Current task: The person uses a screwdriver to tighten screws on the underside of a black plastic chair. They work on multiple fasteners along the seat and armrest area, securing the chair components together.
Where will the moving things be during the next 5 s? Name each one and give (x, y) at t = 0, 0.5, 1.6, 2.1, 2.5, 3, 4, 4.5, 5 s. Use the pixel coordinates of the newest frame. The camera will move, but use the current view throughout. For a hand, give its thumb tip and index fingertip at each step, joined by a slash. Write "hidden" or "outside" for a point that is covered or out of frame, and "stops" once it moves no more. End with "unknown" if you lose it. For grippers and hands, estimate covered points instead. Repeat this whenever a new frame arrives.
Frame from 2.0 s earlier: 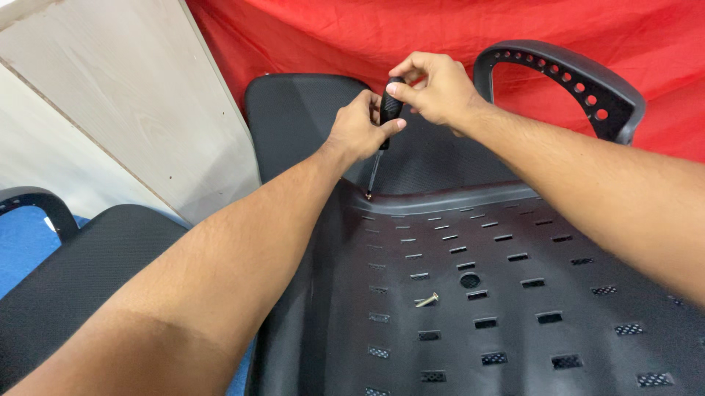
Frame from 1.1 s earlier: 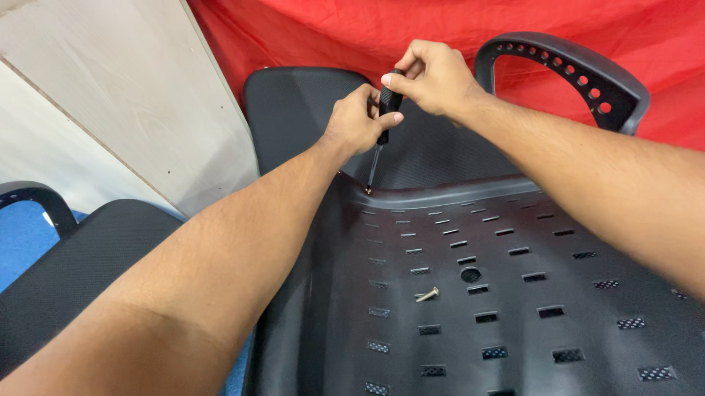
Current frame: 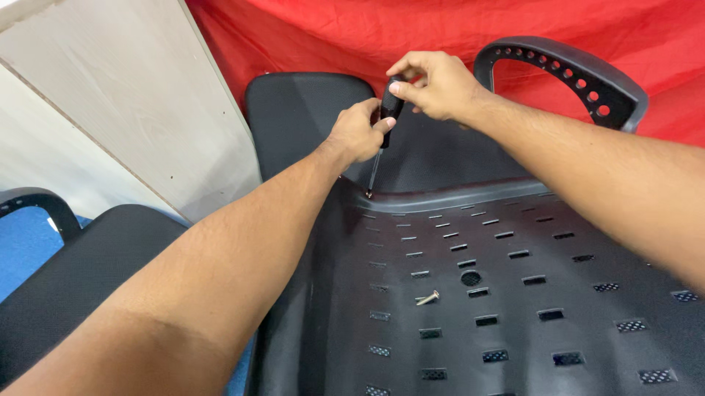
left hand: (393, 121)/(386, 112) (401, 126)/(383, 115) (390, 117)/(379, 102) (397, 118)/(382, 112) (399, 120)/(381, 107) (393, 115)/(384, 96) (401, 124)/(386, 114) (389, 115)/(383, 106) (397, 123)/(383, 109)
right hand: (391, 88)/(391, 76) (389, 93)/(402, 86) (394, 91)/(392, 76) (393, 93)/(396, 80) (383, 92)/(387, 73) (393, 86)/(392, 74) (389, 84)/(406, 84) (394, 89)/(394, 74) (380, 90)/(387, 77)

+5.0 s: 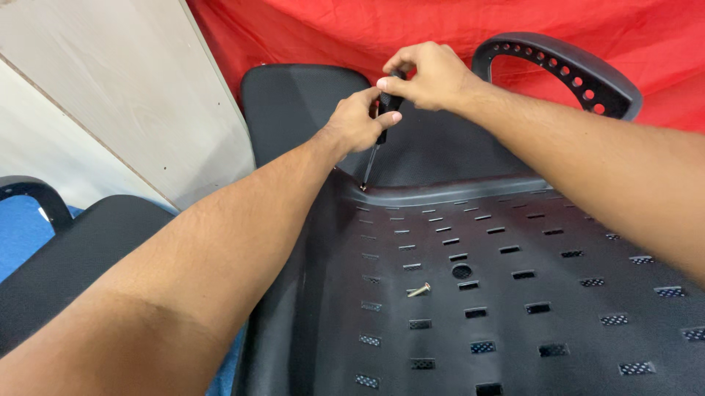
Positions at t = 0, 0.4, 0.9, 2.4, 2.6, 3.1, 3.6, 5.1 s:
right hand: (383, 84)/(390, 71) (393, 81)/(392, 67) (390, 80)/(387, 68) (391, 78)/(400, 77) (392, 80)/(390, 72) (393, 81)/(405, 80) stops

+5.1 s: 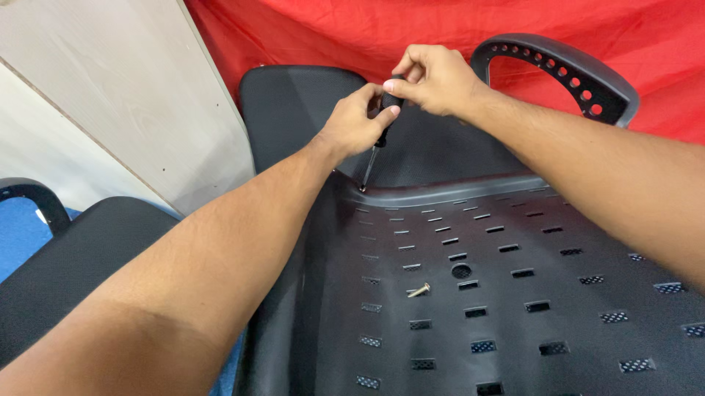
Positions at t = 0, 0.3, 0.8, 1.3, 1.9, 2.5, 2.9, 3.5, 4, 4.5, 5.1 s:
black-handled screwdriver: (384, 122) (384, 123) (381, 122) (382, 123) (386, 124) (381, 123) (379, 126) (381, 126) (458, 126) (548, 175) (518, 182)
left hand: (400, 108)/(386, 95) (404, 114)/(382, 100) (400, 110)/(386, 97) (396, 110)/(383, 98) (402, 115)/(382, 104) (391, 110)/(384, 101) (396, 112)/(380, 109) (392, 109)/(387, 106) (398, 158)/(396, 142) (460, 307)/(465, 272) outside/(670, 372)
right hand: (390, 87)/(400, 80) (381, 89)/(405, 83) (385, 83)/(394, 79) (387, 83)/(394, 77) (389, 84)/(395, 85) (390, 88)/(389, 77) (386, 92)/(389, 79) (379, 101)/(388, 81) (477, 79)/(477, 63) (492, 184)/(501, 178) (484, 195)/(491, 177)

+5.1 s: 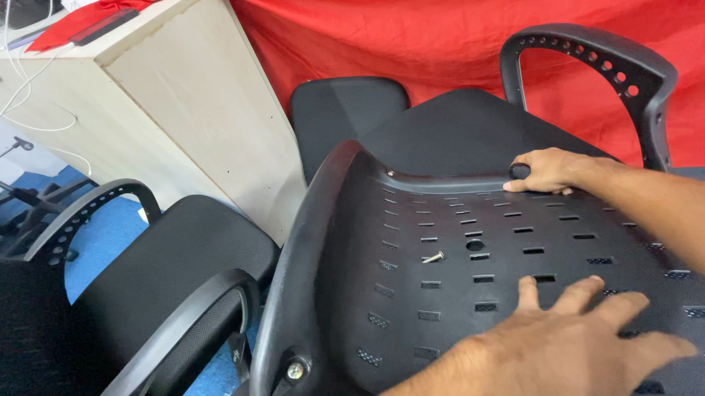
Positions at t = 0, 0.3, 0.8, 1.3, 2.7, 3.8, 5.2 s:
black-handled screwdriver: (540, 176) (530, 175) (546, 173) (580, 184) hidden (688, 252) (459, 220)
black slotted plastic chair backrest: (485, 286) (479, 288) (474, 257) (410, 230) (467, 331) (451, 336) (460, 342)
long silver bolt: (433, 257) (433, 257) (433, 257) (433, 257) (433, 257) (433, 257) (431, 217)
left hand: outside/(680, 348) outside outside/(670, 383) (464, 381)/(540, 361) (286, 366)/(315, 358) (242, 270)/(276, 231) (343, 240)/(341, 204)
right hand: (504, 191)/(513, 174) (499, 191)/(513, 178) (510, 188)/(534, 184) (516, 193)/(549, 192) (660, 221)/(666, 231) (602, 229)/(616, 216) (446, 233)/(445, 214)

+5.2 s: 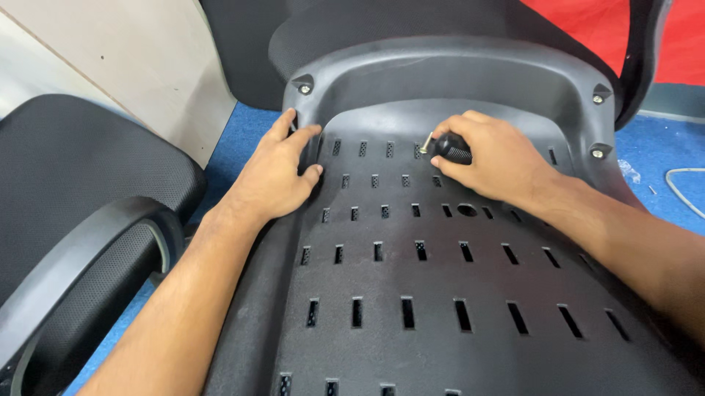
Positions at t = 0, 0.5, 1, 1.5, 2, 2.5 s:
black-handled screwdriver: (454, 150) (501, 90) (649, 49) outside outside (700, 30)
left hand: (317, 170)/(315, 127) (329, 193)/(337, 160) (311, 179)/(287, 125) (311, 174)/(289, 118) (311, 177)/(291, 120) (304, 179)/(284, 121)
right hand: (438, 163)/(438, 142) (474, 105)/(486, 73) outside outside outside outside

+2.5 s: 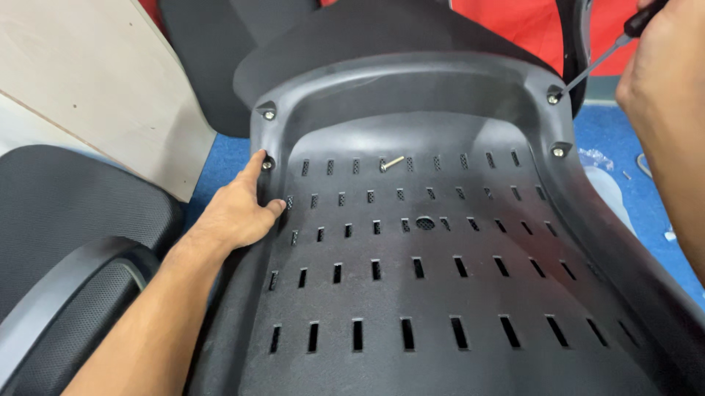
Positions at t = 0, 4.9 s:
black-handled screwdriver: (639, 24) (562, 59)
left hand: (279, 206)/(254, 151) (576, 48)/(574, 63)

